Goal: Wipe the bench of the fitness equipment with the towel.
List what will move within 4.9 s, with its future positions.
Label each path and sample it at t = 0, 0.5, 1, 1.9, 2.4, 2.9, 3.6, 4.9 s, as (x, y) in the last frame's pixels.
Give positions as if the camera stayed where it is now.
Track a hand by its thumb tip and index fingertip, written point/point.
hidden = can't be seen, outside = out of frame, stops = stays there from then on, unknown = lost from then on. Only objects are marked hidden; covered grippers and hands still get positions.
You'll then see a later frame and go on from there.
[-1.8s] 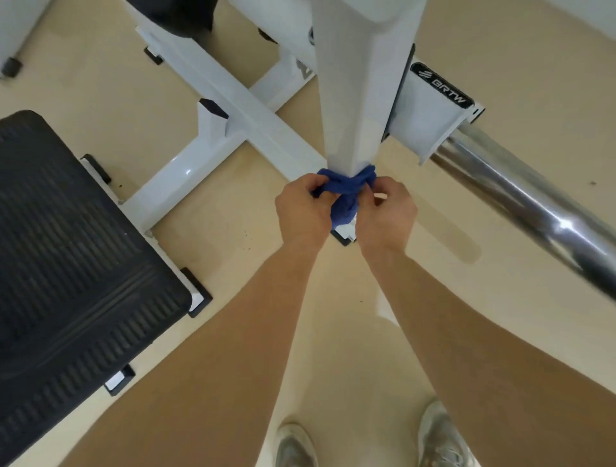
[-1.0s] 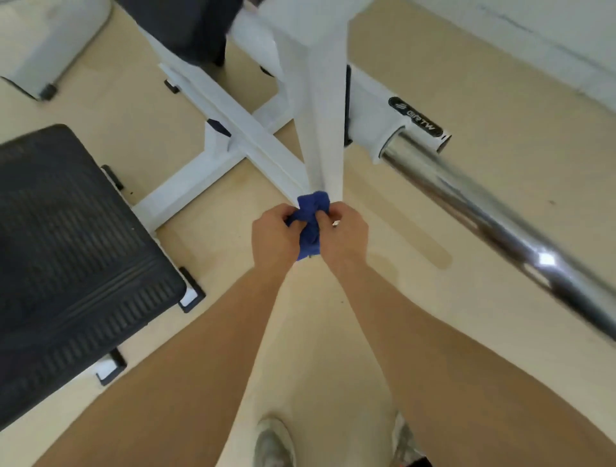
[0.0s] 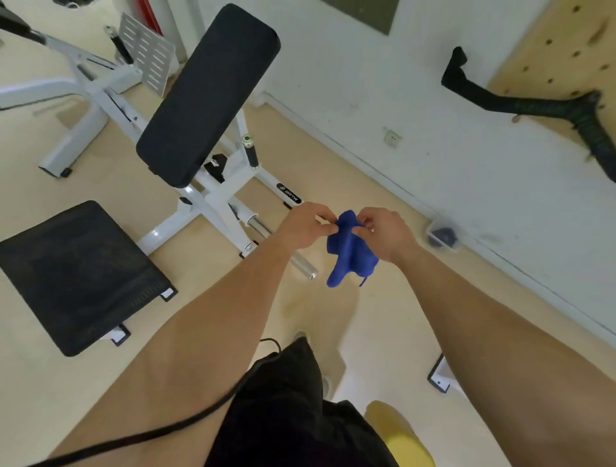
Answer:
blue towel: (350, 248) (332, 255) (328, 258) (332, 249) (358, 238) (364, 178) (363, 223) (350, 154)
left hand: (334, 229)/(335, 221) (324, 219)/(327, 221) (331, 237)/(330, 241) (296, 236)/(299, 237) (338, 197)/(338, 196) (356, 160)/(361, 169) (354, 222)/(362, 220) (341, 110)/(343, 138)
right hand: (358, 228)/(358, 232) (348, 239)/(342, 230) (363, 246)/(353, 242) (371, 231)/(366, 234) (377, 213)/(375, 194) (371, 168)/(362, 160) (370, 224)/(370, 199) (353, 114)/(340, 138)

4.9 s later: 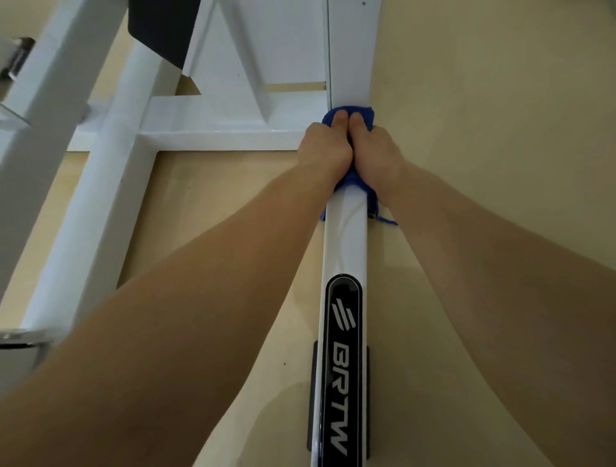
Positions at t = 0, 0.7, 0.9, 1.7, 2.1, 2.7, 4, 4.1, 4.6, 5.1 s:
blue towel: (350, 154) (341, 229) (336, 252) (338, 154) (349, 120) (345, 152) (346, 85) (342, 143) (340, 156) (347, 224)
left hand: (341, 110)/(343, 138) (338, 214)/(342, 222) (330, 235)/(335, 245) (312, 138)/(311, 129) (322, 106)/(327, 108) (325, 131)/(333, 146) (337, 105)/(332, 90) (333, 149)/(333, 164) (333, 157)/(326, 173) (337, 217)/(327, 229)
right hand: (353, 114)/(340, 138) (348, 216)/(341, 215) (341, 237)/(337, 230) (356, 147)/(350, 149) (375, 102)/(375, 103) (359, 113)/(348, 127) (366, 98)/(380, 67) (360, 133)/(368, 112) (353, 156)/(354, 174) (356, 208)/(361, 216)

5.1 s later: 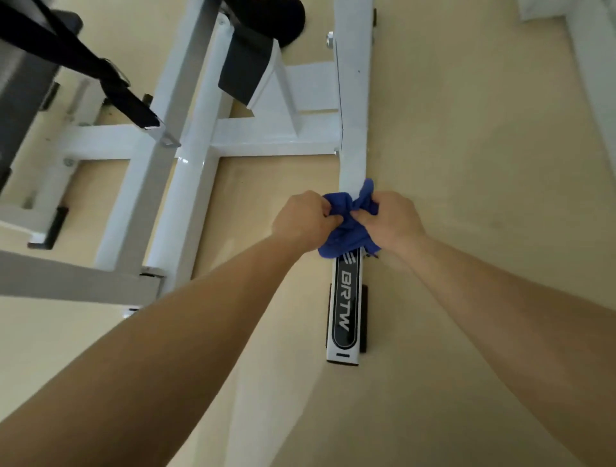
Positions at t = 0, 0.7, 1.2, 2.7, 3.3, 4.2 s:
blue towel: (347, 224) (346, 178) (325, 159) (339, 157) (345, 154) (354, 133)
left hand: (337, 217)/(327, 229) (355, 188)/(344, 175) (297, 124)/(309, 143) (327, 138)/(314, 142) (353, 157)/(330, 139) (350, 113)/(348, 102)
right hand: (356, 208)/(361, 216) (371, 196)/(358, 202) (395, 237)/(384, 228) (399, 256)/(398, 265) (393, 258)/(383, 242) (386, 248)/(382, 235)

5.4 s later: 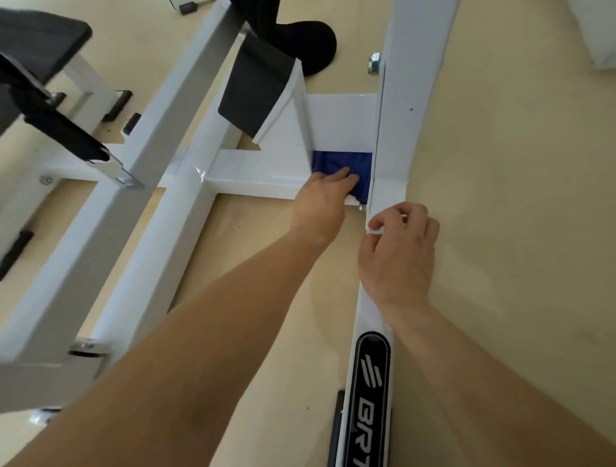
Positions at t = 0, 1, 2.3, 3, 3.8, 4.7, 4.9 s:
blue towel: (345, 171) (323, 192) (344, 179) (278, 188) (331, 199) (317, 152) (319, 178)
left hand: (336, 195)/(351, 182) (326, 191)/(327, 174) (352, 194)/(345, 173) (279, 188)/(273, 194) (323, 198)/(321, 201) (317, 169)/(331, 164) (319, 189)/(324, 180)
right hand: (380, 236)/(375, 227) (332, 206)/(317, 188) (371, 263)/(362, 251) (419, 255)/(410, 240) (426, 247)/(420, 234) (412, 221)/(405, 200) (373, 224)/(374, 178)

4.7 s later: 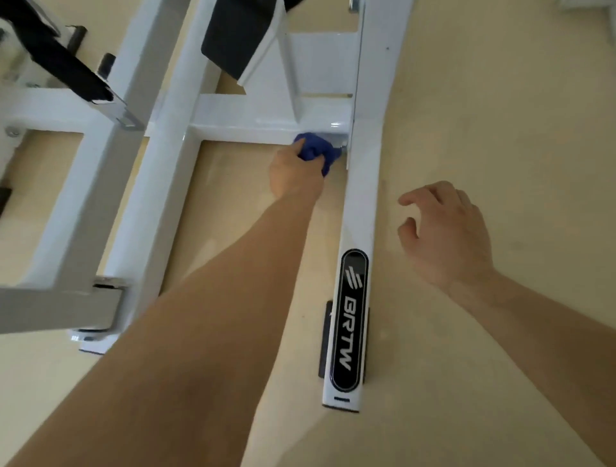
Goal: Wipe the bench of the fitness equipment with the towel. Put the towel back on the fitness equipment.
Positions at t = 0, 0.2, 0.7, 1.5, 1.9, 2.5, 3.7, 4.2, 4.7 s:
blue towel: (317, 152) (319, 178) (344, 252) (362, 256) (344, 254) (345, 262) (369, 269) (368, 258) (361, 255)
left hand: (317, 169)/(331, 164) (319, 189)/(324, 180) (340, 249)/(335, 236) (302, 263)/(297, 260) (278, 257)/(275, 255) (275, 254)/(274, 254) (272, 266)/(269, 261) (280, 253)/(275, 248) (275, 252)/(270, 251)
right hand: (412, 221)/(405, 200) (373, 224)/(374, 178) (340, 261)/(333, 234) (347, 247)/(360, 247) (337, 248)/(329, 227) (333, 249)/(336, 243) (358, 256)/(358, 252) (360, 246)/(358, 245) (351, 246)/(350, 243)

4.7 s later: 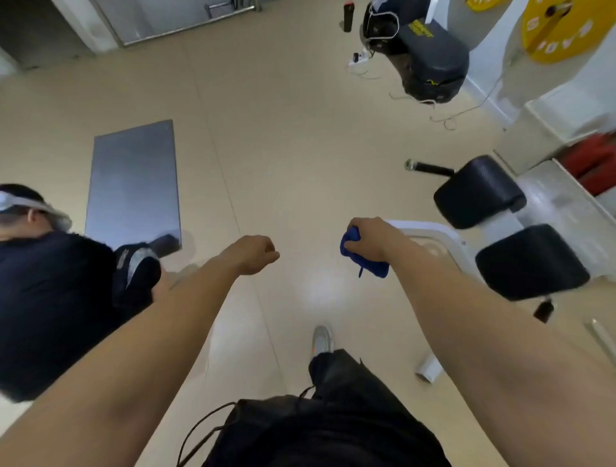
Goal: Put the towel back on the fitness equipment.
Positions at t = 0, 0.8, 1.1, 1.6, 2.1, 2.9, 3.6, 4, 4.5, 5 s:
blue towel: (361, 255) (358, 261) (371, 265) (359, 259) (335, 234) (325, 234) (327, 226) (346, 248) (348, 207) (390, 209)
left hand: (275, 252)/(270, 251) (271, 245)/(266, 246) (275, 259)/(269, 259) (305, 252)/(300, 248) (322, 230)/(321, 225) (324, 222)/(316, 207) (311, 221)/(309, 218) (294, 246)/(297, 243) (288, 243)/(297, 232) (315, 179)/(311, 161)
right hand: (351, 246)/(350, 243) (348, 248)/(348, 242) (359, 257)/(360, 251) (347, 244)/(351, 240) (327, 228)/(338, 204) (339, 230)/(333, 223) (359, 216)/(359, 223) (394, 235)/(386, 231) (411, 245)/(400, 233) (308, 234)/(329, 222)

